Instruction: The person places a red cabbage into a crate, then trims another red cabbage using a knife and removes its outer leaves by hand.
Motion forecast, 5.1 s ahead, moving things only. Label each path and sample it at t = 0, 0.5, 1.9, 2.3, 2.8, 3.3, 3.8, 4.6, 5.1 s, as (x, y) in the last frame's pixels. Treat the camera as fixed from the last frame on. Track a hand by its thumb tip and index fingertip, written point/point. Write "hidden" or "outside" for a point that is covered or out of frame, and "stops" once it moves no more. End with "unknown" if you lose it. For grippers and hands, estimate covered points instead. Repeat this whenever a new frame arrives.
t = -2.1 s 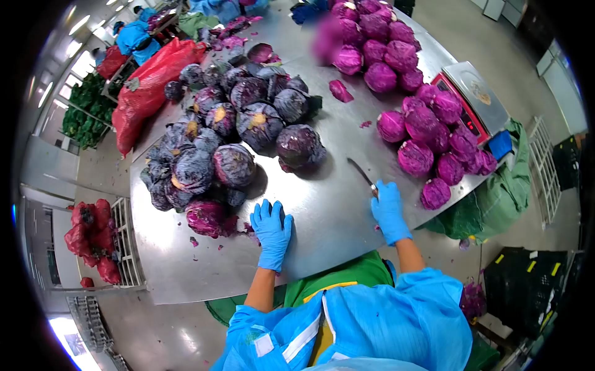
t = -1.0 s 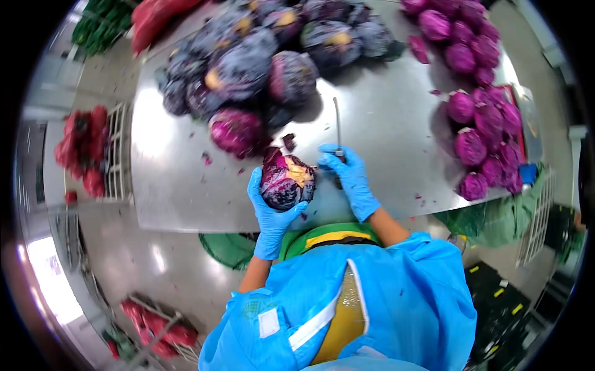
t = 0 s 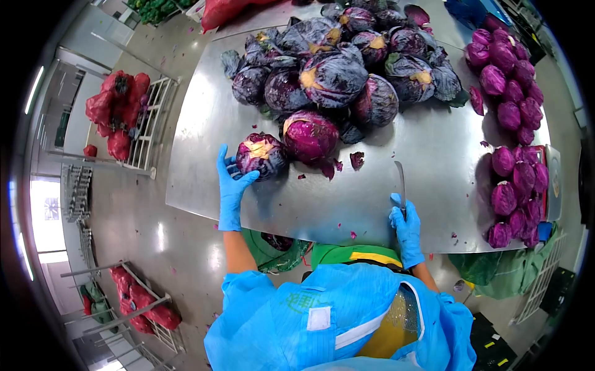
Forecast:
small dark red cabbage: (261, 157) (269, 166) (153, 171) hidden hidden hidden hidden hidden hidden
glossy magenta red cabbage: (310, 137) (310, 137) (310, 137) (310, 137) (310, 137) (312, 137) (362, 172) (378, 192) (380, 192)
curved knife: (402, 188) (388, 187) (324, 195) (328, 195) (314, 197) (390, 202) (416, 174) (403, 192) (392, 189)
left hand: (261, 175)/(230, 149) (286, 188)/(243, 153) (149, 175)/(142, 183) (166, 136)/(164, 136) (238, 156)/(227, 150) (301, 129)/(284, 118) (359, 197)/(349, 144) (395, 203)/(377, 158) (397, 201)/(381, 158)
right hand: (395, 209)/(395, 197) (387, 209)/(384, 196) (323, 204)/(324, 206) (327, 206)/(327, 210) (314, 212)/(314, 210) (383, 217)/(381, 207) (404, 189)/(403, 177) (406, 210)/(411, 199) (401, 207)/(403, 206)

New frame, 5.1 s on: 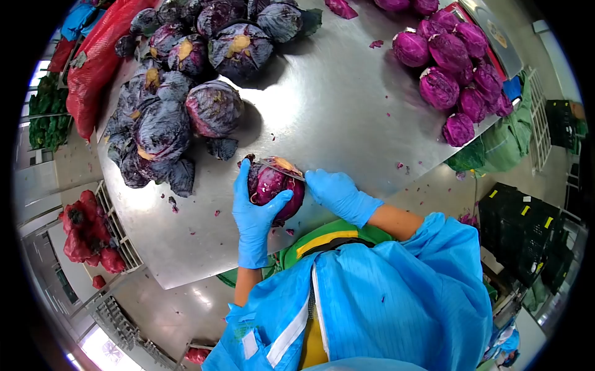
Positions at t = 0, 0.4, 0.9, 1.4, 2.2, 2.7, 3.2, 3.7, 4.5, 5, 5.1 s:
glossy magenta red cabbage: (276, 188) (265, 202) (254, 218) (258, 217) (271, 201) (274, 201) (253, 221) (252, 227) (254, 197) (261, 191) (265, 196)
curved knife: (290, 173) (288, 172) (246, 177) (255, 188) (285, 196) (288, 169) (252, 195) (269, 158) (235, 185) (247, 167) (261, 142)
left hand: (289, 194)/(249, 163) (274, 222)/(232, 186) (264, 233)/(217, 215) (278, 237)/(213, 217) (294, 219)/(241, 188) (299, 220)/(246, 188) (272, 241)/(218, 221) (254, 249)/(216, 231) (271, 214)/(211, 195) (274, 203)/(219, 187) (279, 210)/(223, 193)
right hand: (312, 184)/(313, 181) (300, 194)/(303, 180) (252, 205)/(258, 192) (251, 204)/(254, 195) (309, 205)/(306, 190) (297, 178)/(300, 174) (260, 216)/(259, 193) (270, 172)/(278, 165) (252, 196)/(254, 169) (258, 178)/(259, 157) (267, 155)/(272, 147)

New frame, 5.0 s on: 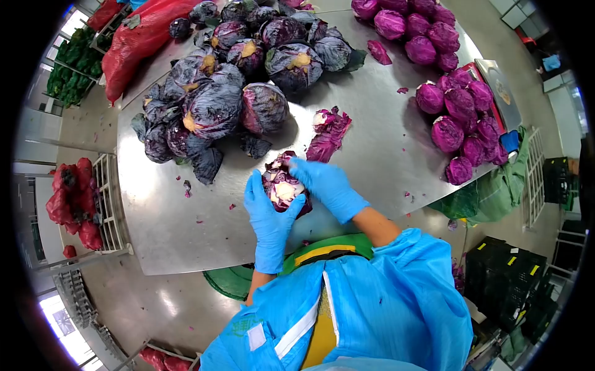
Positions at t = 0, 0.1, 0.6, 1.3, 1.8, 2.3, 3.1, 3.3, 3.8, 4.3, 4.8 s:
glossy magenta red cabbage: (285, 192) (289, 197) (275, 204) (268, 203) (281, 197) (290, 202) (295, 195) (296, 194) (288, 208) (290, 205) (293, 196)
curved knife: (284, 164) (297, 148) hidden hidden (284, 178) (296, 149) (296, 177) (293, 175) (308, 168) hidden hidden
left hand: (301, 200)/(255, 174) (305, 207)/(260, 179) (288, 221)/(246, 182) (280, 213)/(238, 184) (302, 210)/(249, 181) (308, 222)/(263, 181) (315, 211)/(270, 177) (318, 209)/(271, 176) (308, 223)/(256, 189) (309, 230)/(265, 181) (314, 216)/(269, 181)
right hand: (293, 174)/(295, 159) (301, 160)/(303, 156) (271, 183)/(273, 173) (317, 182)/(318, 179) (294, 190)/(296, 161) (297, 167)/(302, 174) (306, 190)/(311, 162) (303, 186)/(306, 166) (303, 189)/(307, 193) (312, 191)/(328, 153) (332, 172)/(335, 163)

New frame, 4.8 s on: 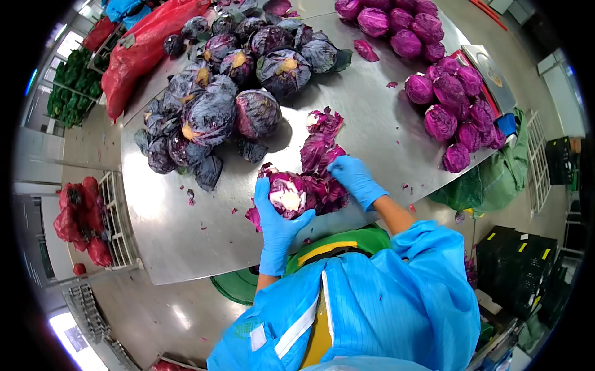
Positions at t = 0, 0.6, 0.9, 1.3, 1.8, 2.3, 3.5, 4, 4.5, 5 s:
glossy magenta red cabbage: (289, 195) (295, 192) (289, 189) (292, 195) (280, 207) (266, 215) (290, 185) (264, 211) (276, 203) (275, 197)
curved knife: hidden (294, 177) (287, 168) (297, 167) (310, 167) hidden (294, 154) (288, 168) (282, 183) (275, 198)
left hand: (311, 213)/(266, 181) (318, 207)/(272, 177) (315, 202)/(270, 175) (318, 208)/(273, 183) (289, 214)/(256, 188) (267, 221)/(243, 206) (304, 198)/(266, 173) (274, 214)/(238, 198) (292, 215)/(247, 188) (295, 211)/(249, 186)
right hand: (328, 169)/(331, 161) (302, 186)/(305, 162) (295, 175)/(297, 167) (305, 159)/(313, 158) (304, 194)/(311, 181) (319, 176)/(323, 168) (302, 163)/(307, 152) (290, 193)/(295, 183) (290, 201)/(292, 174) (295, 199)/(280, 172)

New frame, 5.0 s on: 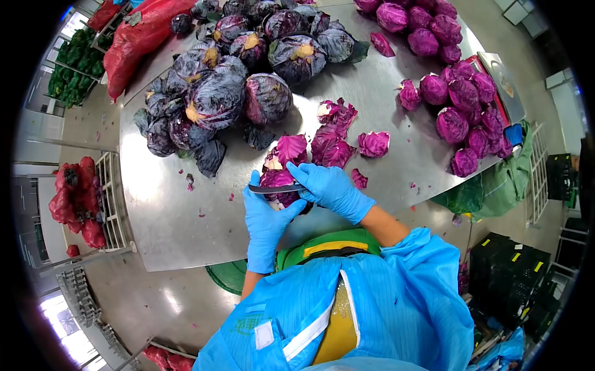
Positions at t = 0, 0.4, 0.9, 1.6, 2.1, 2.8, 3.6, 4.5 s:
glossy magenta red cabbage: (282, 188) (287, 190) (290, 190) (288, 182) (287, 187) (291, 191) (269, 207) (265, 212)
curved knife: (282, 189) (290, 170) (292, 171) (288, 196) (277, 184) (296, 174) hidden hidden
left hand: (302, 204)/(254, 175) (303, 206)/(259, 174) (304, 206)/(260, 171) (307, 201)/(263, 167) (307, 202)/(257, 173) (307, 211)/(264, 173) (281, 215)/(240, 198) (234, 212)/(242, 201)
right hand: (302, 191)/(289, 162) (303, 186)/(293, 167) (305, 187)/(295, 170) (307, 191)/(291, 165) (304, 181)/(294, 166) (289, 197)/(292, 162) (284, 199)/(291, 164) (298, 185)/(305, 140)

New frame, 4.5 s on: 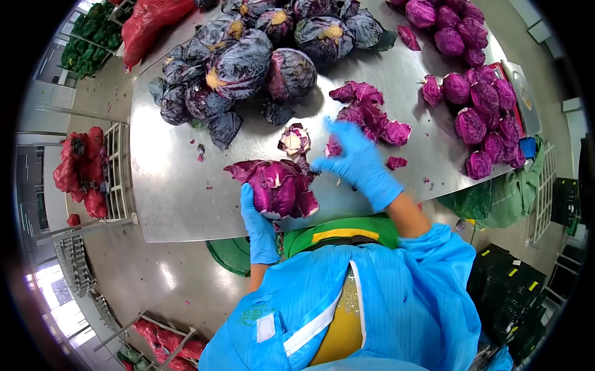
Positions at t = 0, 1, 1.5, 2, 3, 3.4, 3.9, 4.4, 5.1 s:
glossy magenta red cabbage: (277, 188) (283, 176) (311, 167) (311, 150) (302, 158) (302, 158) (313, 170) (281, 187) (286, 168)
curved knife: hidden (349, 120) (320, 117) (305, 119) (318, 158) (316, 157) (334, 117) (330, 133) (300, 127)
left hand: (245, 185)/(254, 175) (264, 177)/(281, 161) (314, 198)/(301, 141) (325, 172)/(298, 124) (320, 175)/(278, 140) (321, 175)/(278, 140) (331, 185)/(289, 147) (280, 183)/(261, 166) (277, 167)/(266, 164)
right hand: (316, 162)/(328, 117) (334, 151)/(342, 124) (315, 133)/(320, 138) (304, 149)/(318, 118) (323, 168)/(332, 169) (322, 166)/(330, 166) (336, 134)/(347, 137) (322, 148)/(330, 143) (306, 148)/(308, 144)

